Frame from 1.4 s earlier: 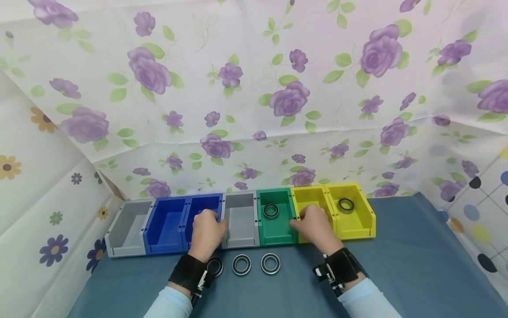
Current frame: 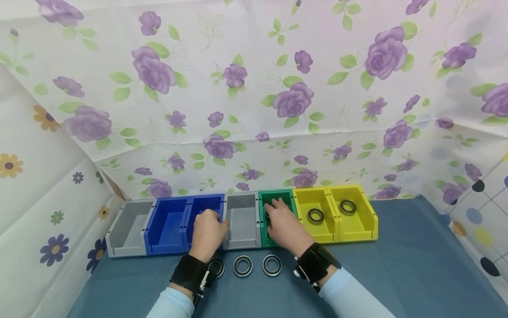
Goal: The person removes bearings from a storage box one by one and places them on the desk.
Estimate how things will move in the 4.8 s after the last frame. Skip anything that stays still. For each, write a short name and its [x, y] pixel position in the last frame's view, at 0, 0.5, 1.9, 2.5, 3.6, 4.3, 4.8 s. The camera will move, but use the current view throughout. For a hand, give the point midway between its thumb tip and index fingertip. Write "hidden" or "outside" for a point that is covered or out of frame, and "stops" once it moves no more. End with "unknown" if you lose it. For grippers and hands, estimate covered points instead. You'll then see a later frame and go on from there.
black and silver ring bearing: hidden hidden hidden [272, 218] [301, 245] [297, 261] [295, 261]
right hand: [264, 213] [263, 215] [266, 226] [264, 221] [288, 242] [286, 258] [284, 258]

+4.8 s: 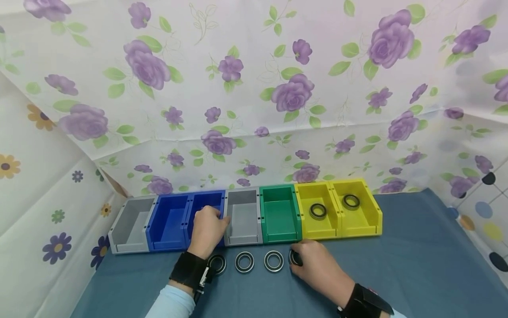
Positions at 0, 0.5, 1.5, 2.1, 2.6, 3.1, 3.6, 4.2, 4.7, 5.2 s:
right hand: [286, 255] [287, 256] [299, 213] [299, 208] [303, 203] [305, 207] [307, 214] [307, 217] [306, 217] [304, 211]

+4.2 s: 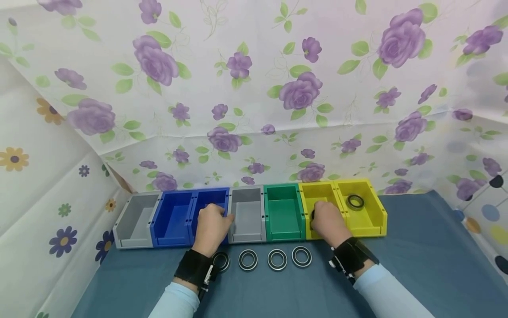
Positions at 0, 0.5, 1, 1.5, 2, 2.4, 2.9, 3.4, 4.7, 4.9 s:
black and silver ring bearing: [316, 215] [316, 215] [318, 208] [320, 207] [325, 209] [326, 217] [331, 230] [333, 243] [328, 252] [328, 252]
right hand: [311, 217] [310, 217] [308, 210] [310, 209] [313, 209] [315, 213] [319, 228] [322, 239] [316, 249] [316, 249]

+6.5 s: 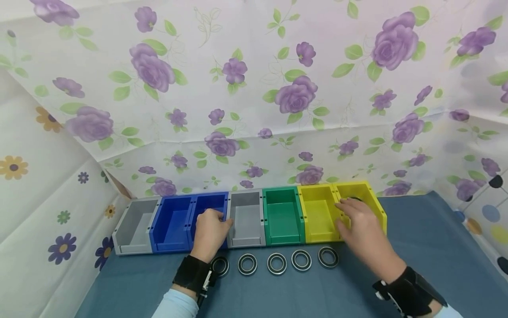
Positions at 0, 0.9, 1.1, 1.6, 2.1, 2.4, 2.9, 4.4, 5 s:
black and silver ring bearing: [355, 202] [353, 204] [353, 204] [351, 205] [350, 206] [350, 206] [351, 207] [353, 214] [358, 210]
right hand: [331, 211] [345, 200] [345, 200] [344, 203] [341, 202] [343, 202] [343, 210] [342, 213] [345, 207]

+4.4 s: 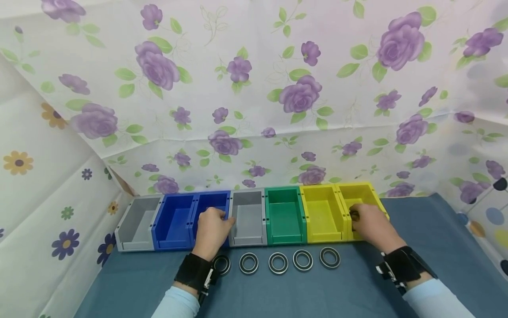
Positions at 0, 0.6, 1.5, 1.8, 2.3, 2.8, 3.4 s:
black and silver ring bearing: [356, 215] [360, 211] [369, 224] [369, 233] [366, 247] [364, 251] [362, 253]
right hand: [344, 213] [347, 207] [354, 219] [354, 228] [349, 243] [347, 250] [347, 252]

